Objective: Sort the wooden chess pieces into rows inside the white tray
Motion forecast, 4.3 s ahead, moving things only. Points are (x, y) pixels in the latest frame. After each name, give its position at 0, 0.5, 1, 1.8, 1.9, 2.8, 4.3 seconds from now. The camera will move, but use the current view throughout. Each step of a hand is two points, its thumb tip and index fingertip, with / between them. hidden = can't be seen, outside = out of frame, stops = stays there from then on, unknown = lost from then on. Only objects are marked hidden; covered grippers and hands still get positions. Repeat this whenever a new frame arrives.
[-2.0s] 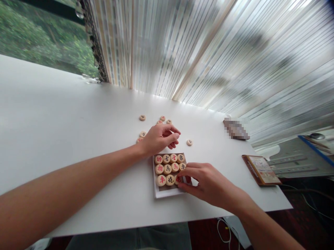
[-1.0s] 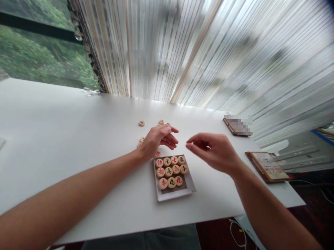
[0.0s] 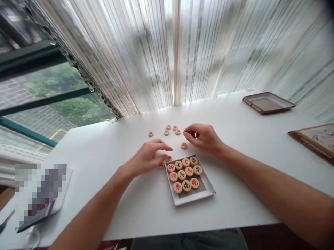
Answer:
left hand: (169, 156)/(175, 152) (166, 160)/(174, 159) (166, 158)/(170, 158) (166, 158)/(174, 155) (166, 157)/(173, 154) (175, 156)/(173, 150) (173, 155)/(173, 151)
right hand: (186, 134)/(185, 137) (185, 136)/(184, 138) (185, 136)/(185, 138) (185, 136)/(184, 139) (185, 136)/(184, 138) (172, 153)/(177, 161) (168, 158)/(172, 155)

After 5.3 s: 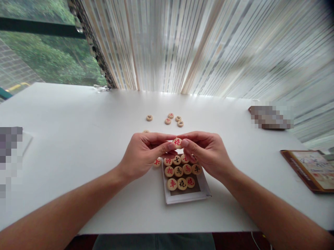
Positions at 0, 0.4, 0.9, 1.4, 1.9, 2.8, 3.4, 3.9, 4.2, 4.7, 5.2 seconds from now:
round wooden chess piece with red 炮 character: (177, 142) (178, 143) (181, 149) (181, 151) (179, 146) (177, 143) (177, 144) (178, 145) (178, 146) (180, 151) (180, 151)
left hand: (182, 147)/(179, 138) (183, 154)/(181, 138) (178, 155)/(184, 148) (180, 161)/(181, 151) (178, 155)/(180, 143) (178, 151)/(176, 139) (180, 151)/(178, 139) (179, 149)/(178, 145) (179, 157)/(183, 140) (179, 157)/(183, 147) (180, 158)/(183, 146)
right hand: (179, 143)/(176, 141) (174, 151)/(175, 140) (175, 161)/(180, 150) (175, 162)/(180, 152) (178, 153)/(175, 143) (177, 155)/(177, 138) (177, 151)/(176, 141) (175, 153)/(174, 145) (177, 152)/(175, 150) (173, 164)/(178, 157) (178, 157)/(182, 155)

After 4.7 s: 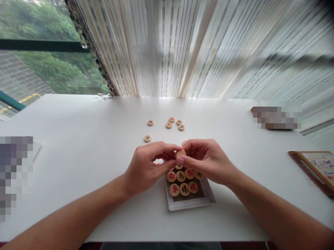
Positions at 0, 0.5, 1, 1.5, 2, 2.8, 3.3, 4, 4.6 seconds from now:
round wooden chess piece with red 炮 character: (181, 156) (180, 155) (180, 158) (181, 156) (180, 153) (179, 153) (182, 158) (190, 171) (202, 186)
left hand: (180, 162)/(183, 151) (181, 163)/(183, 151) (182, 164)/(185, 155) (181, 165)/(184, 152) (181, 158)/(183, 154) (175, 156)/(179, 153) (174, 162)/(182, 160) (174, 165)/(184, 163) (172, 163)/(183, 162)
right hand: (173, 168)/(179, 161) (178, 161)/(182, 160) (175, 166)/(184, 164) (181, 156)/(183, 160) (173, 171)/(180, 159) (180, 156)/(177, 150) (178, 165)/(176, 160) (189, 179)/(190, 174) (205, 192)/(203, 190)

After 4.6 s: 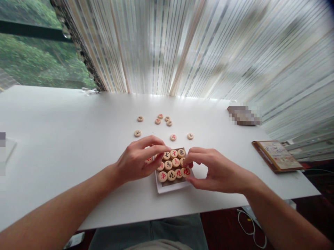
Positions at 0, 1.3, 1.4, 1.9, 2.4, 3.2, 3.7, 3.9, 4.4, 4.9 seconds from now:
round wooden chess piece with red 炮 character: (186, 172) (181, 173) stops
left hand: (161, 153)/(170, 151) (162, 153)/(171, 152) (162, 153)/(171, 152) (162, 153)/(171, 151) (160, 150)/(168, 149) (140, 123)/(142, 122) (136, 121)/(138, 119) (137, 122)/(139, 121) (139, 125)/(142, 122) (140, 125)/(143, 123)
right hand: (188, 176)/(187, 174) (182, 176)/(180, 175) (182, 177)/(180, 175) (182, 176)/(182, 176) (186, 170)/(188, 168) (192, 118)/(192, 122) (189, 120)/(189, 125) (189, 121)/(189, 125) (187, 122)/(188, 127) (188, 130)/(188, 130)

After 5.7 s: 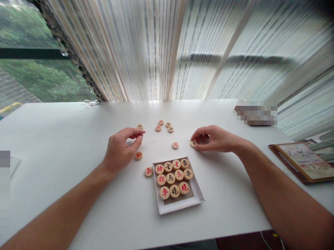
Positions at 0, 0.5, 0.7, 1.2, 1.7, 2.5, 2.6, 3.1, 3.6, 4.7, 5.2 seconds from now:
round wooden chess piece with black 卒 character: (168, 125) (168, 125) (168, 125) (167, 125) (173, 125) (168, 147) (165, 148) (158, 150) stops
left hand: (141, 136)/(144, 133) (143, 137)/(146, 135) (142, 137)/(146, 135) (134, 131)/(139, 129) (134, 131)/(140, 129) (172, 148)/(173, 150) (170, 148)/(172, 149) (165, 152)/(167, 147) (167, 153)/(167, 147) (170, 158)/(166, 147) (167, 156)/(165, 147)
right hand: (194, 147)/(193, 145) (189, 147)/(189, 144) (182, 135)/(181, 133) (166, 127)/(169, 126) (169, 128)/(176, 126) (164, 161)/(167, 144) (165, 155)/(166, 145) (165, 154)/(164, 148) (164, 153)/(165, 148) (162, 165)/(163, 148) (164, 157)/(165, 147)

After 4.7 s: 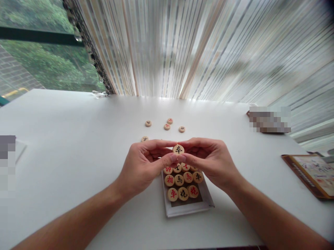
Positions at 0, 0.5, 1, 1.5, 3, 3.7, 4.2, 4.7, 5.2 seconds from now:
round wooden chess piece with black 卒 character: (178, 149) (178, 150) (179, 152) (178, 151) (181, 157) (181, 157) (181, 156) (178, 151) (178, 150)
left hand: (185, 159)/(180, 146) (181, 156)/(179, 146) (183, 156)/(181, 150) (181, 153)/(180, 145) (181, 163)/(181, 155) (182, 163)/(181, 156) (184, 163)/(181, 153) (181, 160)/(179, 148) (181, 160)/(176, 147)
right hand: (178, 166)/(178, 147) (179, 158)/(180, 147) (179, 154)/(180, 149) (179, 153)/(179, 149) (175, 168)/(176, 154) (176, 167)/(177, 155) (178, 167)/(176, 153) (179, 163)/(177, 145) (178, 168)/(179, 145)

